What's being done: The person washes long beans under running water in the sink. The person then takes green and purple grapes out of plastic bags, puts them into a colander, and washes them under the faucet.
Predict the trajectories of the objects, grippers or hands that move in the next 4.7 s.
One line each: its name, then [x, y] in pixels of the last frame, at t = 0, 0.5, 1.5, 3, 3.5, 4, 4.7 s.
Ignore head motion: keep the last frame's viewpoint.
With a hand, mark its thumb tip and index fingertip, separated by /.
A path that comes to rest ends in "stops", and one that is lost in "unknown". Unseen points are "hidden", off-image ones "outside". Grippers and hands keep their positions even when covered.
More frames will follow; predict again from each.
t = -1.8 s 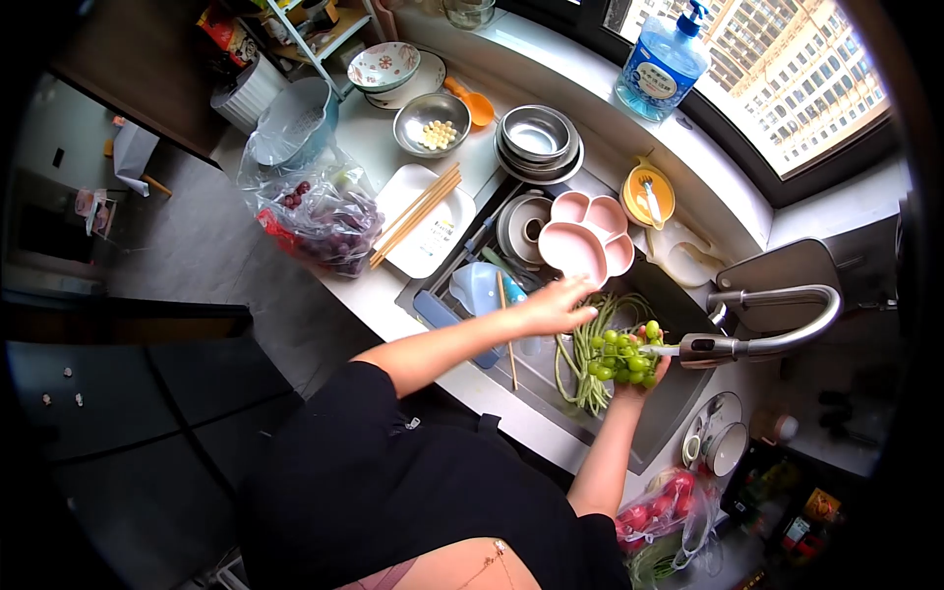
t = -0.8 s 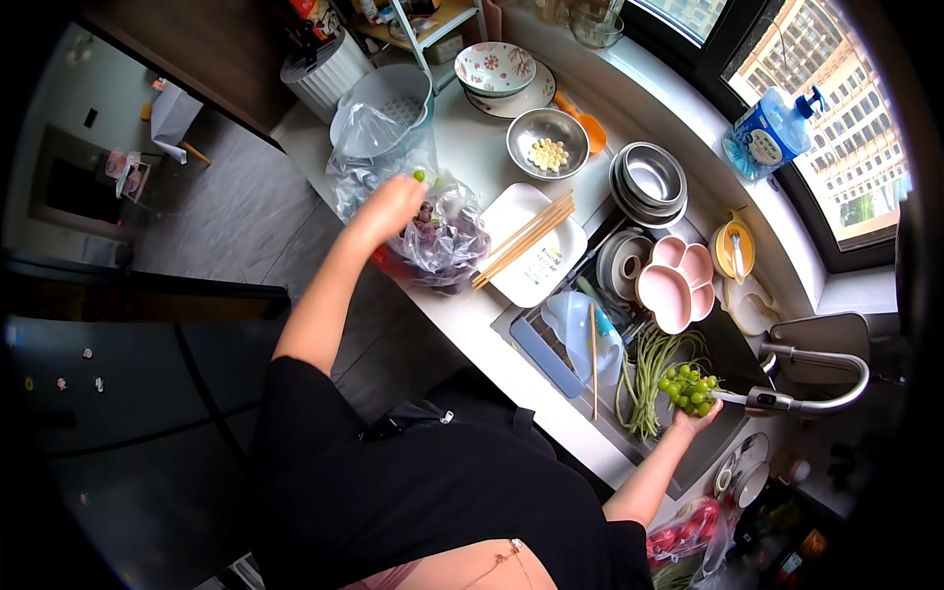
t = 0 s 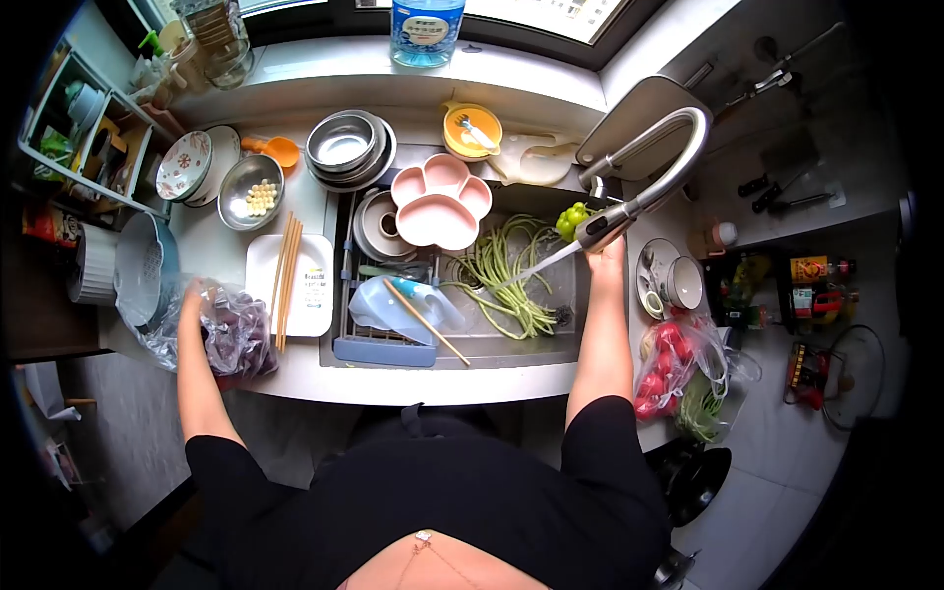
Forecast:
bunch of green grapes: [574, 220] [598, 199] [378, 309] [327, 305] [145, 260] [148, 286] [147, 279]
clear plastic bag with red label: [211, 327] [211, 327] [189, 347] [226, 324] [203, 337] [177, 358] [204, 343]
left hand: [215, 287]/[208, 286] [199, 292]/[188, 281] [321, 301]/[357, 299] [120, 311]/[118, 311] [176, 341]/[176, 324] [191, 380]/[179, 362] [161, 347]/[153, 339]
right hand: [620, 216]/[603, 210] [632, 193]/[626, 193] [392, 274]/[367, 276] [330, 275]/[314, 273] [128, 229]/[128, 237] [130, 260]/[136, 265] [222, 351]/[230, 343]

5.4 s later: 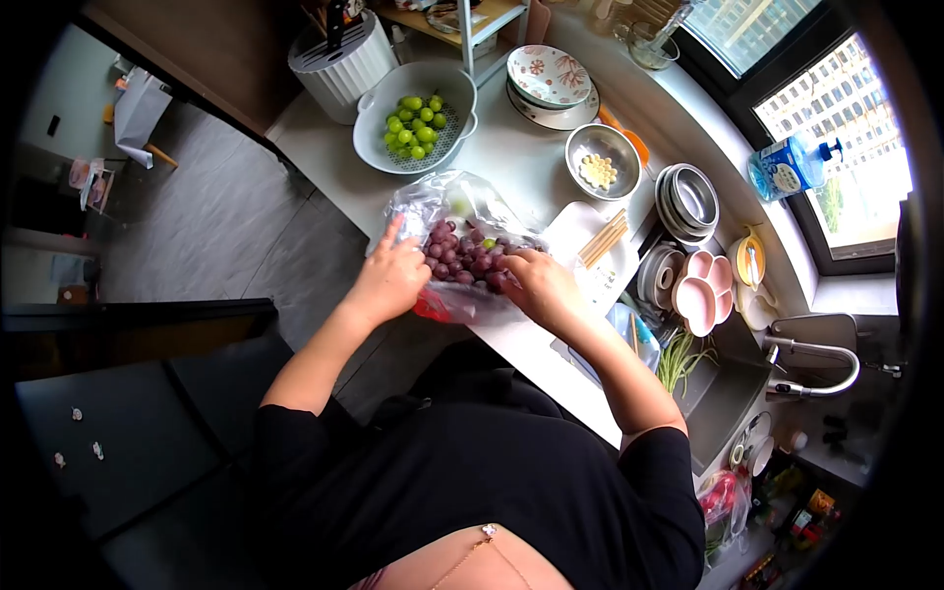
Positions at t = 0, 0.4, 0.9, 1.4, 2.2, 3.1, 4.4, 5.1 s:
bunch of purple grapes: [468, 258] [468, 258] [468, 258] [468, 258] [468, 258] [499, 268] [525, 222] [487, 119]
clear plastic bag with red label: [463, 251] [446, 253] [450, 234] [454, 251] [467, 254] [467, 250] [449, 246] [449, 246]
left hand: [420, 274]/[414, 279] [395, 262]/[382, 236] [388, 250]/[374, 191] [390, 266]/[379, 210] [424, 279]/[427, 260] [432, 269]/[432, 247] [440, 199]/[473, 194] [386, 120]/[453, 110]
right hand: [511, 282]/[507, 271] [439, 252]/[443, 213] [404, 254]/[432, 198] [469, 259]/[469, 204] [554, 272]/[555, 254] [542, 261]/[550, 263] [552, 200]/[558, 184] [503, 43]/[501, 37]

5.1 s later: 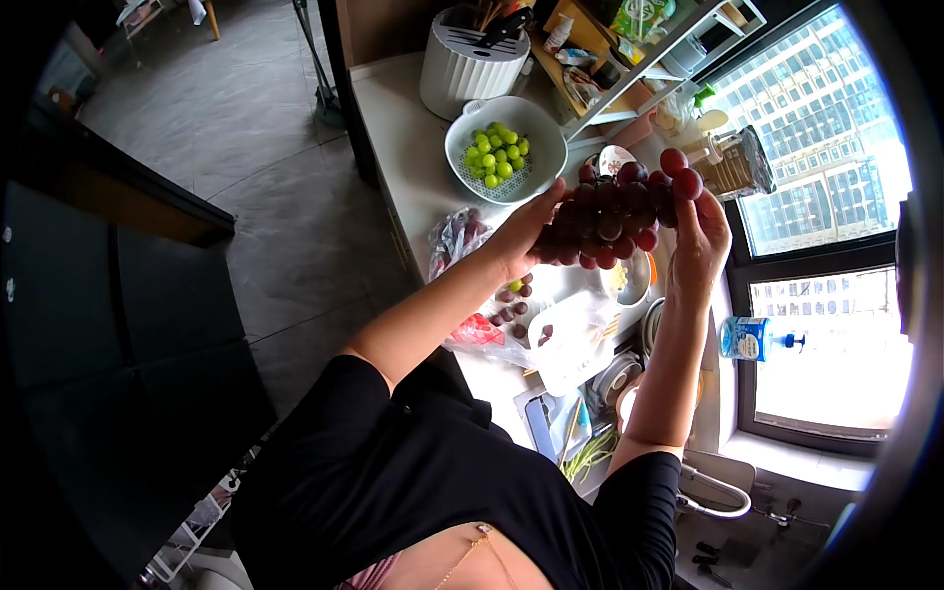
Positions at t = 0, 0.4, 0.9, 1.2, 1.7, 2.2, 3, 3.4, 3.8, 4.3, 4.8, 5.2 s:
bunch of purple grapes: [609, 214] [580, 156] [555, 135] [545, 142] [555, 122] [551, 130] [542, 139] [526, 149] [531, 143] [522, 161] [521, 161] [517, 151]
left hand: [565, 175]/[603, 197] [537, 150]/[555, 163] [509, 130]/[516, 134] [494, 137]/[498, 142] [511, 117]/[510, 122] [537, 123]/[529, 114] [525, 104]/[535, 109] [494, 123]/[501, 130] [536, 128]/[519, 102] [541, 138]/[535, 113] [540, 136]/[539, 106] [532, 114]/[527, 99]
right hand: [681, 190]/[676, 179] [647, 119]/[632, 117] [616, 103]/[605, 103] [587, 111]/[581, 114] [589, 96]/[583, 105] [586, 100]/[575, 96] [589, 100]/[578, 88] [573, 112]/[570, 103] [565, 110]/[562, 97] [544, 121]/[542, 119] [543, 117]/[537, 111] [545, 103]/[536, 101]

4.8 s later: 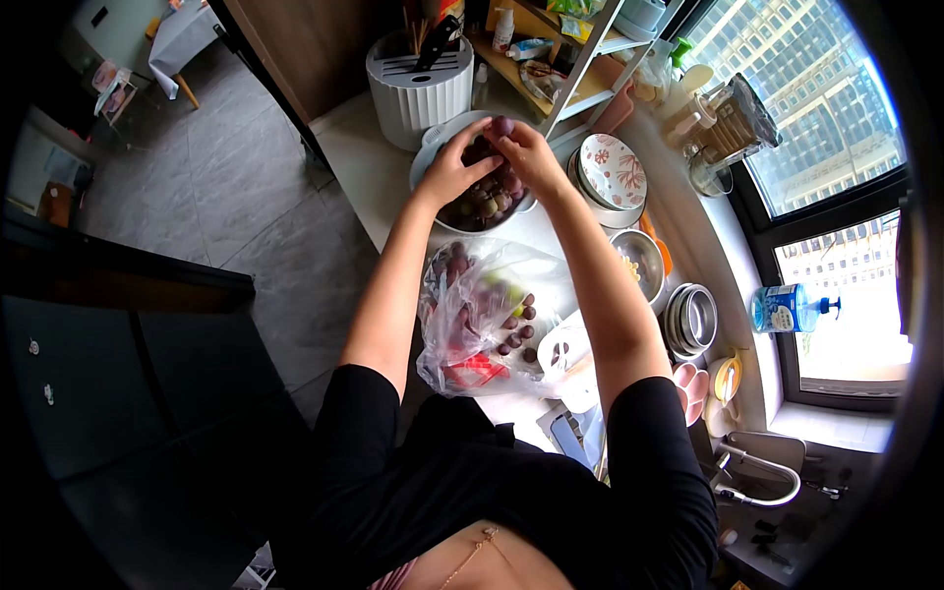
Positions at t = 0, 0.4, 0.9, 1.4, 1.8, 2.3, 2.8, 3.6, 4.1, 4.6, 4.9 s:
bunch of green grapes: [379, 187] [379, 187] [379, 187] [531, 181] [751, 497] [723, 541] [694, 499] [739, 519] stops
bunch of purple grapes: [488, 184] [482, 175] [494, 159] [564, 167] [768, 510] [688, 533] [668, 500] [651, 494] [647, 488] [643, 486] [638, 484]
pale blue-grey colander: [472, 174] [472, 174] [473, 174] [501, 148] [679, 411] [672, 511] [646, 476] stops
left hand: [496, 156]/[488, 122] [481, 135]/[473, 119] [422, 185]/[404, 172] [417, 179]/[432, 170] [646, 381]/[651, 360] [666, 499]/[673, 493] [631, 472]/[631, 461] [647, 502]/[654, 491] [651, 480]/[648, 478] [667, 478]/[664, 479] [663, 478]/[659, 479]
right hand: [495, 134]/[489, 128] [491, 118]/[482, 118] [517, 111]/[507, 115] [612, 111]/[596, 109] [807, 503]/[803, 466] [693, 536]/[692, 532] [677, 501]/[675, 499] [668, 479]/[662, 476] [719, 480]/[725, 475] [650, 466]/[648, 463] [650, 466]/[643, 461]

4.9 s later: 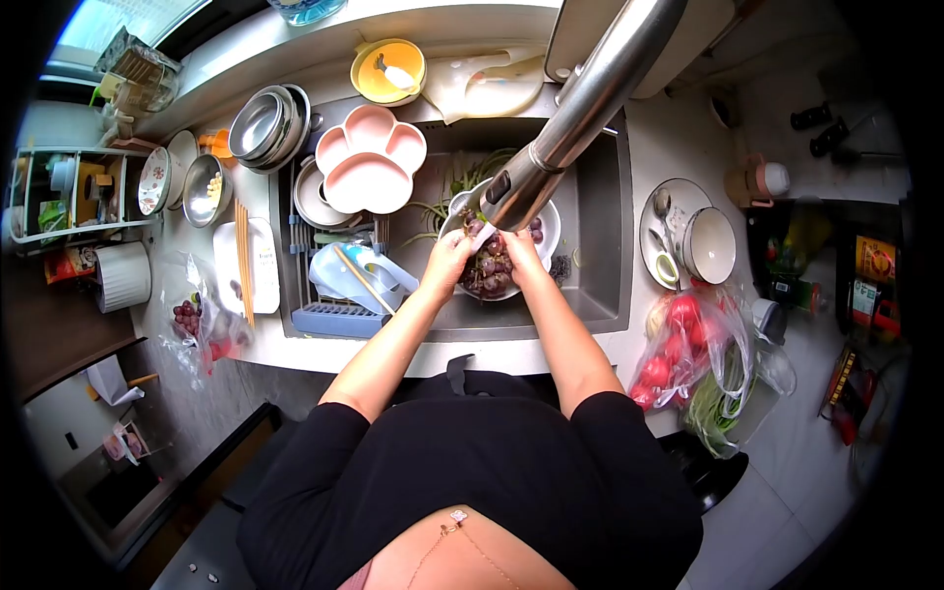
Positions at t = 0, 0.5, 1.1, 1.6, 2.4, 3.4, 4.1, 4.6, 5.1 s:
bunch of purple grapes: [488, 264] [490, 263] [497, 260] [488, 258] [500, 251] [487, 252] [484, 255] [491, 253] [504, 248]
left hand: [475, 239]/[478, 242] [487, 244]/[490, 238] [481, 239]/[485, 238] [480, 223]/[481, 226] [469, 205]/[474, 213] [469, 218]/[471, 221] [478, 230]/[483, 233] [478, 241]/[476, 235] [494, 214]/[491, 207]
right hand: [500, 223]/[496, 223] [492, 233]/[492, 223] [621, 110]/[640, 111] [501, 214]/[493, 215] [528, 230]/[516, 230] [511, 247]/[506, 228] [512, 250]/[506, 220] [512, 254]/[518, 222] [536, 239]/[536, 221]

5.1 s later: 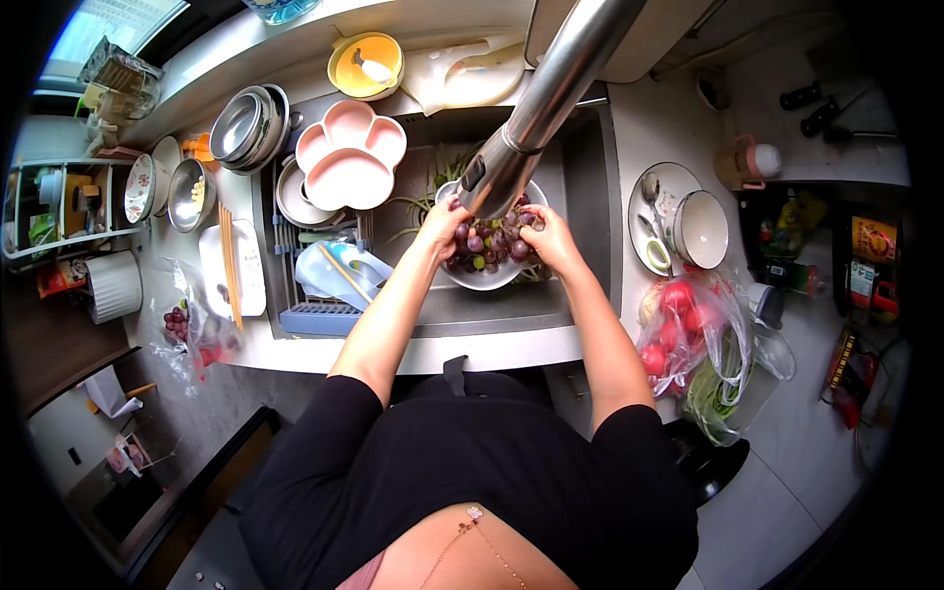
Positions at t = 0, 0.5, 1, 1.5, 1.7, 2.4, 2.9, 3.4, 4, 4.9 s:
bunch of purple grapes: [490, 239] [505, 238] [483, 246] [461, 228] [468, 231] [491, 244] [497, 240] [482, 246] [488, 247] [481, 241]
left hand: [477, 204]/[475, 198] [477, 208]/[479, 203] [475, 209]/[475, 208] [432, 197]/[438, 200] [444, 198]/[450, 204] [488, 235]/[476, 228] [475, 214]/[479, 212] [475, 214]/[480, 212] [475, 225]/[481, 222] [475, 210]/[470, 210]
right hand: [522, 229]/[521, 210] [525, 222]/[524, 204] [502, 230]/[495, 231] [525, 236]/[520, 234] [496, 228]/[509, 202] [506, 195]/[502, 205] [528, 184]/[519, 196] [497, 205]/[495, 194] [507, 215]/[493, 213] [491, 229]/[484, 234]

